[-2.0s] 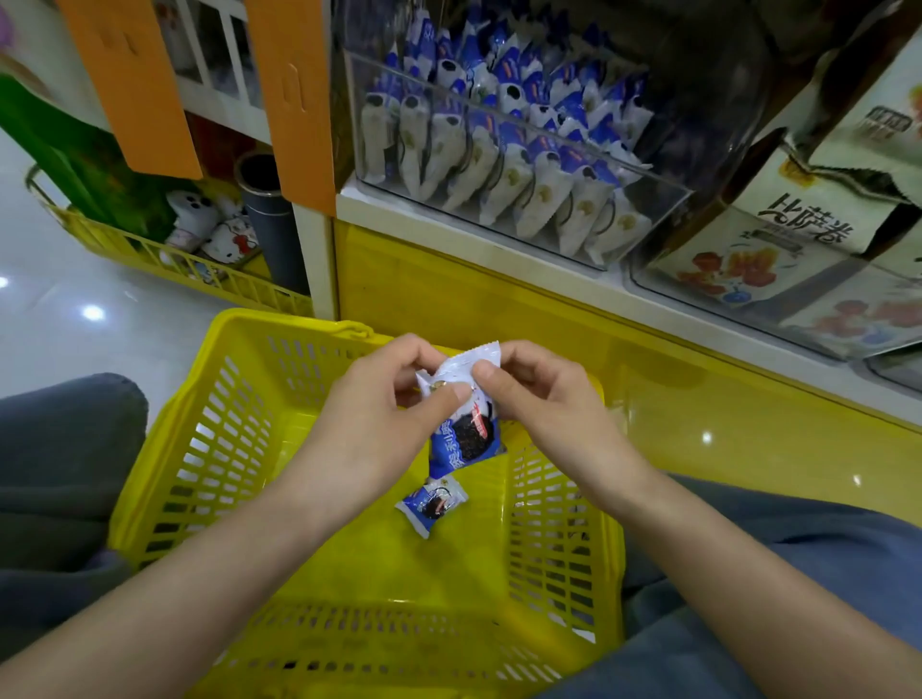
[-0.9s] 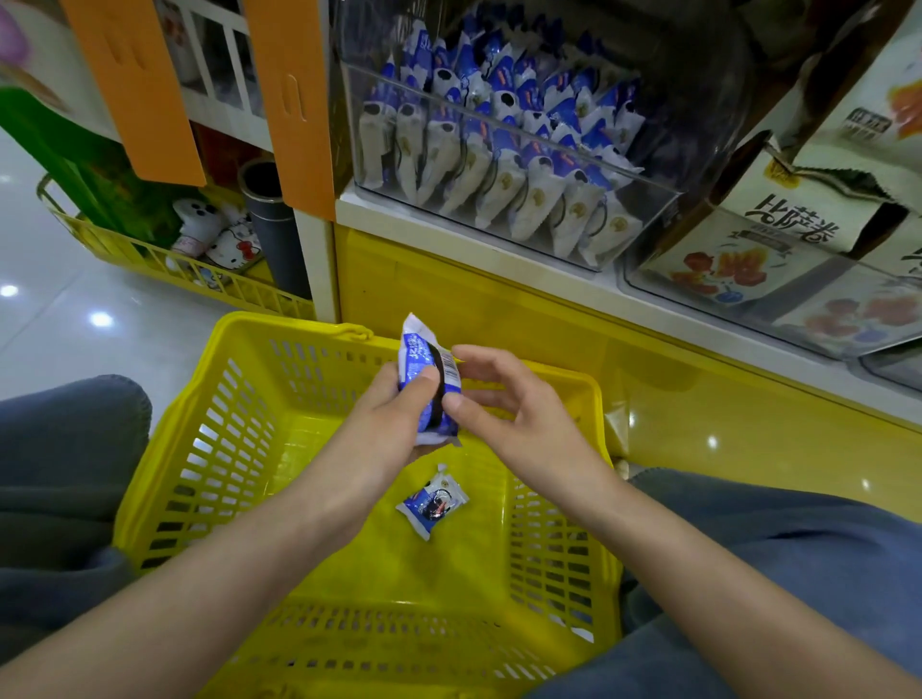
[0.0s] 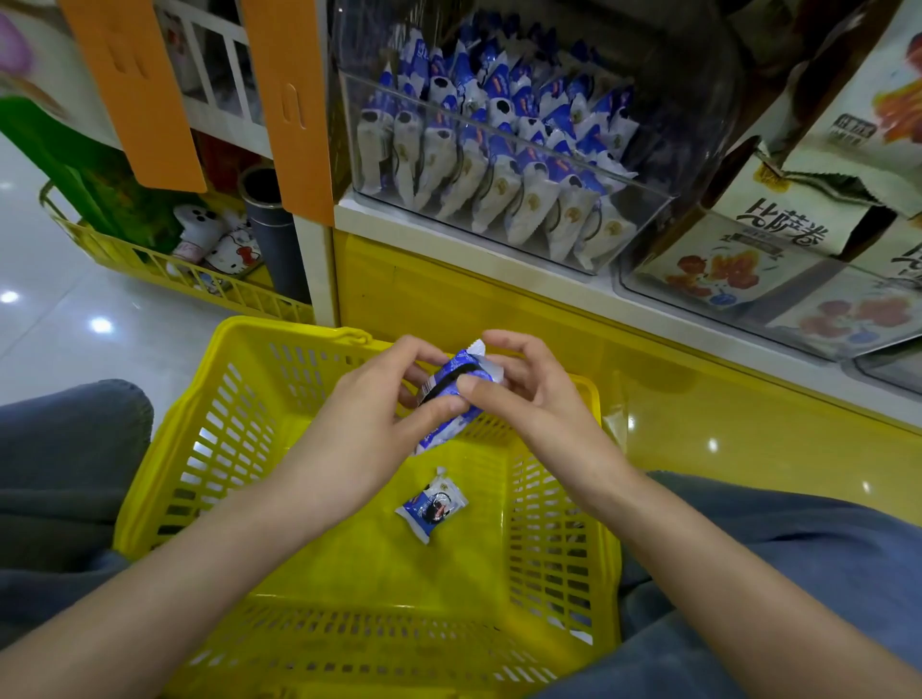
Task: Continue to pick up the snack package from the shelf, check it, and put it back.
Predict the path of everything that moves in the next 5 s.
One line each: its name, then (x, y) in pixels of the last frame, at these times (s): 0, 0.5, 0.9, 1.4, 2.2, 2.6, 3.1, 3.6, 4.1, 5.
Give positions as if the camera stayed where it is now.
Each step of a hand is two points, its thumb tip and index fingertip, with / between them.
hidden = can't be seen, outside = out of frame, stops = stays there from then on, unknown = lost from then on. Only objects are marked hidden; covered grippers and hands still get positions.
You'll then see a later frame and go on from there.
blue and white cookie packet: (455, 393) (464, 405) (455, 409) (472, 379) (490, 345) (483, 264) (407, 110) (419, 108) (417, 88) hidden
blue and white cookie packet: hidden hidden hidden hidden hidden hidden hidden hidden (481, 19) (401, 107)
left hand: (472, 395)/(458, 359) (447, 386)/(460, 384) (432, 360)/(445, 387) (449, 374)/(476, 357) (485, 346)/(486, 336) (491, 277)/(495, 248) (411, 102)/(403, 94) (426, 110)/(414, 97) (426, 87)/(416, 82) (412, 43)/(444, 49)
right hand: (454, 381)/(470, 332) (461, 373)/(448, 351) (446, 379)/(445, 343) (471, 371)/(475, 338) (494, 356)/(480, 349) (510, 279)/(507, 265) (474, 7)/(481, 7) (477, 65)/(492, 39) (483, 28)/(496, 52) (458, 32)/(433, 8)

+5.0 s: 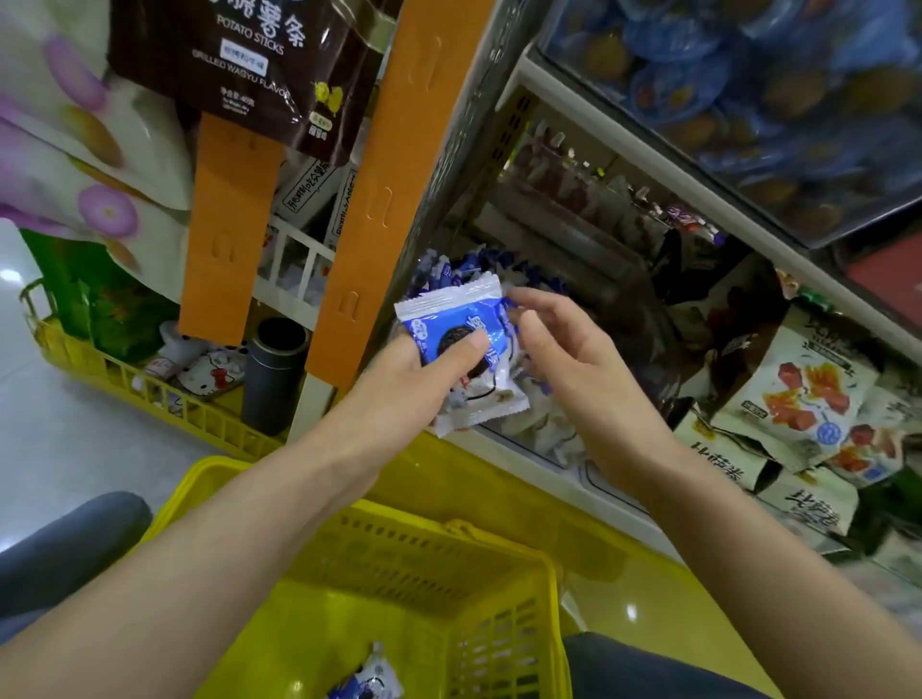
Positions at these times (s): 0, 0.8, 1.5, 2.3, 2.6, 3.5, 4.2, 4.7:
blue and white cookie packet: (464, 353) (432, 332) (441, 334) (478, 472) (463, 543) (467, 501) (493, 538) (480, 463)
left hand: (487, 324)/(500, 320) (450, 321)/(437, 292) (453, 324)/(437, 304) (480, 449)/(488, 429) (478, 469)/(471, 497) (463, 457)/(474, 467) (475, 486)/(480, 495) (474, 448)/(493, 459)
right hand: (513, 317)/(494, 292) (463, 272)/(478, 264) (451, 255)/(469, 262) (492, 441)/(494, 426) (479, 490)/(476, 497) (455, 554)/(465, 505) (501, 487)/(499, 489) (486, 514)/(482, 501)

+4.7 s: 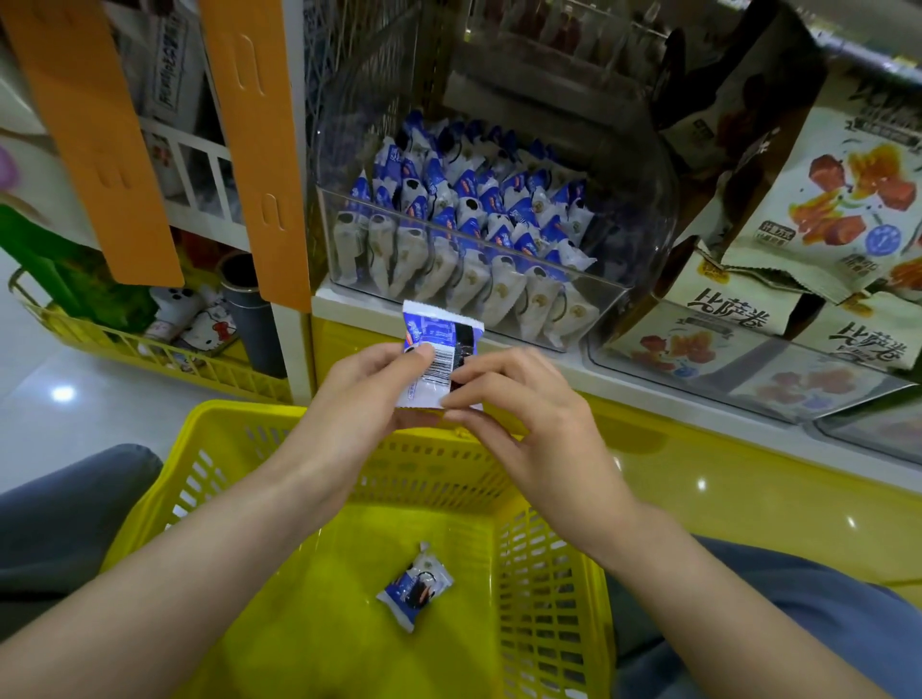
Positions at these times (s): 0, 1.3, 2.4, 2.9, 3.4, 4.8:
blue and white cookie packet: (438, 356) (469, 386) (452, 424) (462, 408) (443, 389) (338, 233)
left hand: (430, 342)/(456, 351) (464, 380)/(459, 377) (453, 381)/(443, 379) (461, 374)/(468, 390) (432, 334)/(440, 359) (356, 223)/(348, 211)
right hand: (447, 408)/(445, 396) (462, 398)/(462, 360) (442, 419)/(440, 388) (433, 418)/(466, 370) (436, 406)/(451, 363) (443, 149)/(445, 157)

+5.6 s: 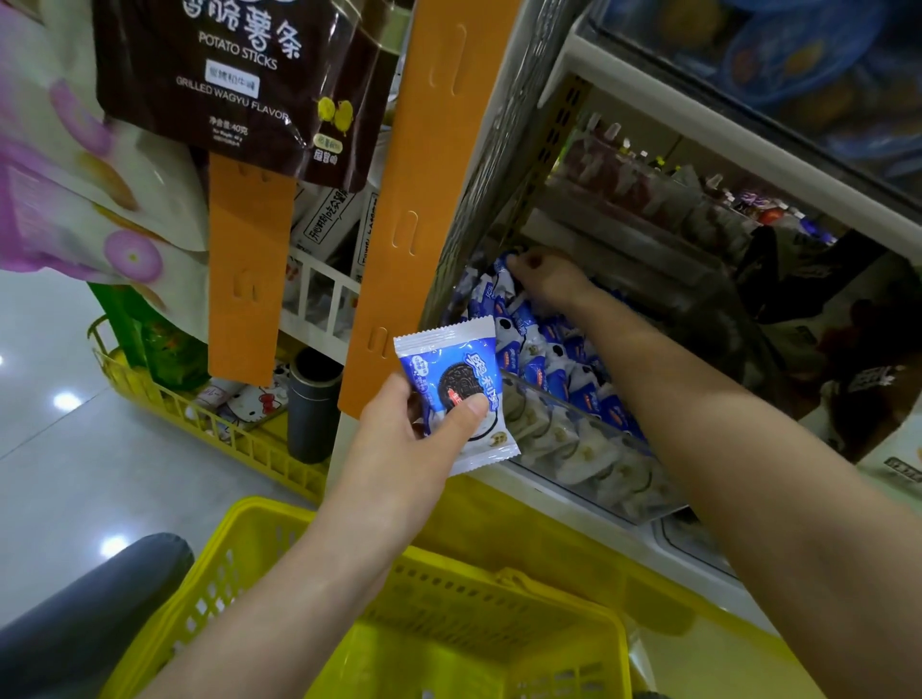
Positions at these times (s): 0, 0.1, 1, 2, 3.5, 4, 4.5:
blue and white cookie packet: (460, 395) (459, 393) (471, 397) hidden (532, 271) hidden hidden
blue and white cookie packet: hidden hidden hidden (492, 428) (459, 385) (483, 408) (534, 520)
left hand: (484, 392)/(470, 367) (483, 392)/(467, 367) (489, 392)/(475, 367) (549, 453)/(543, 395) (472, 367)/(455, 338) (496, 397)/(484, 371) (556, 523)/(539, 482)
right hand: (507, 256)/(509, 283) (532, 256)/(528, 274) (543, 304)/(561, 281) (556, 354)/(522, 344) (515, 281)/(529, 299) (567, 267)/(549, 260) (556, 479)/(543, 471)

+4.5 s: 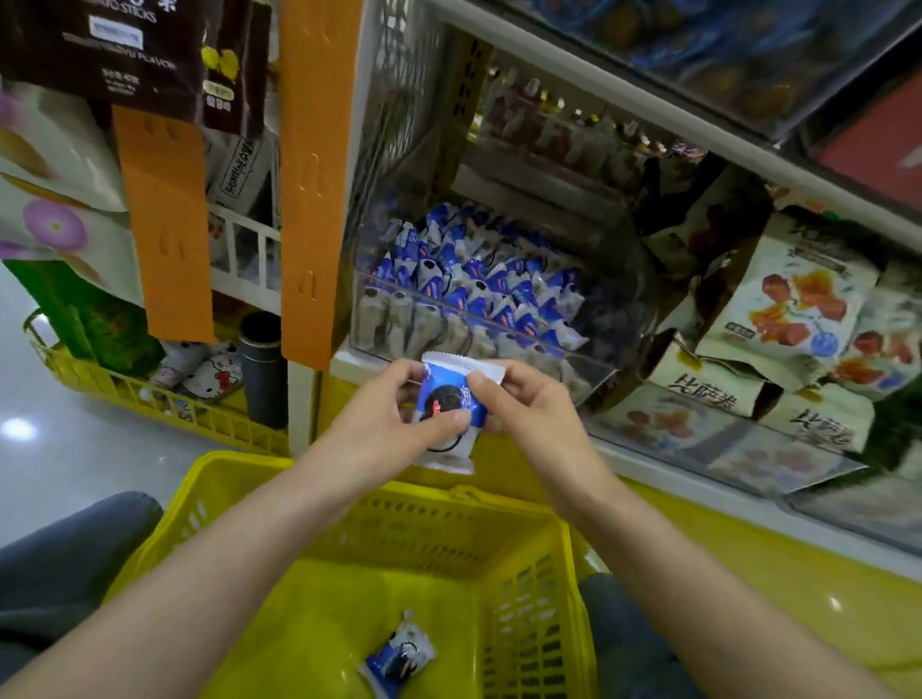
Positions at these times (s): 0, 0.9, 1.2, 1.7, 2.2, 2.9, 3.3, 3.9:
blue and white cookie packet: (452, 411) (467, 417) (458, 455) (455, 475) (456, 495) (466, 427) (472, 434) (483, 443)
left hand: (469, 407)/(456, 382) (450, 419)/(446, 415) (427, 415)/(436, 436) (445, 420)/(442, 444) (467, 440)/(464, 462) (451, 401)/(473, 431) (462, 419)/(488, 411) (464, 448)/(477, 414)
right hand: (468, 376)/(457, 371) (494, 433)/(484, 422) (464, 474)/(460, 454) (476, 447)/(471, 441) (467, 449)/(466, 455) (478, 459)/(474, 450) (493, 437)/(481, 421) (477, 451)/(485, 427)

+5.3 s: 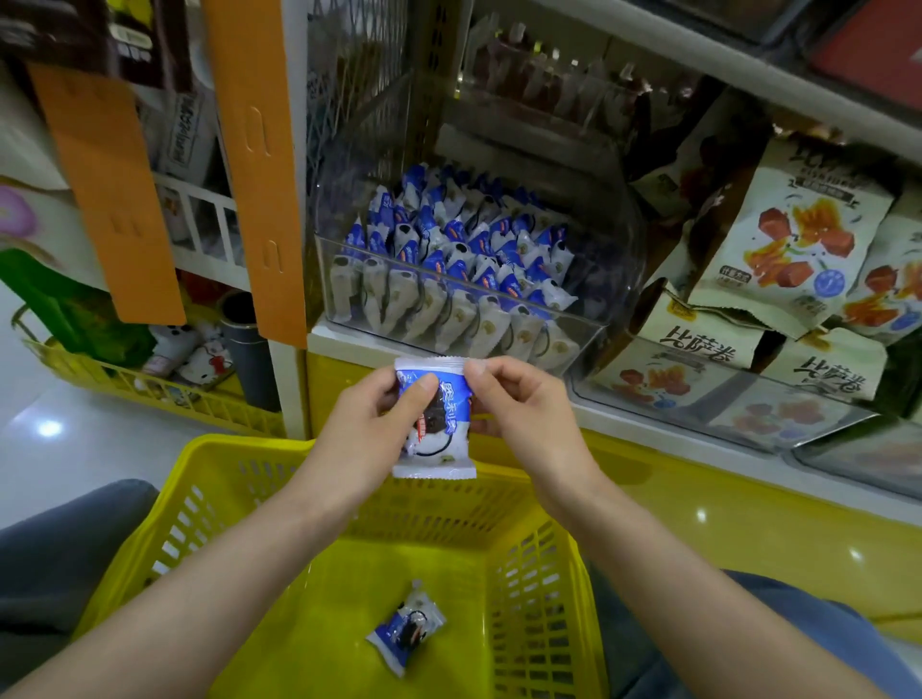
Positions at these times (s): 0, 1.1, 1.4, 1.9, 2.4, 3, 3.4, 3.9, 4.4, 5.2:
blue and white cookie packet: (434, 418) (354, 255) (356, 260) (368, 281) (372, 237) (436, 208) (470, 193) (464, 199) hidden hidden
blue and white cookie packet: hidden hidden hidden (482, 148) (371, 289) (343, 282) (341, 269) (349, 269) (383, 309) (435, 458)
left hand: (430, 374)/(447, 380) (352, 248)/(364, 246) (357, 252)/(363, 247) (369, 267)/(376, 269) (401, 273)/(416, 275) (356, 257)/(372, 244) (352, 249)/(365, 244) (354, 246)/(366, 237) (395, 290)/(391, 280) (441, 400)/(439, 415)
right hand: (466, 366)/(457, 381) (495, 215)/(507, 220) (477, 217)/(500, 230) (481, 142)/(487, 141) (393, 251)/(389, 258) (451, 198)/(435, 222) (477, 189)/(488, 189) (446, 207)/(469, 218) (458, 170)/(444, 182) (444, 413)/(429, 423)

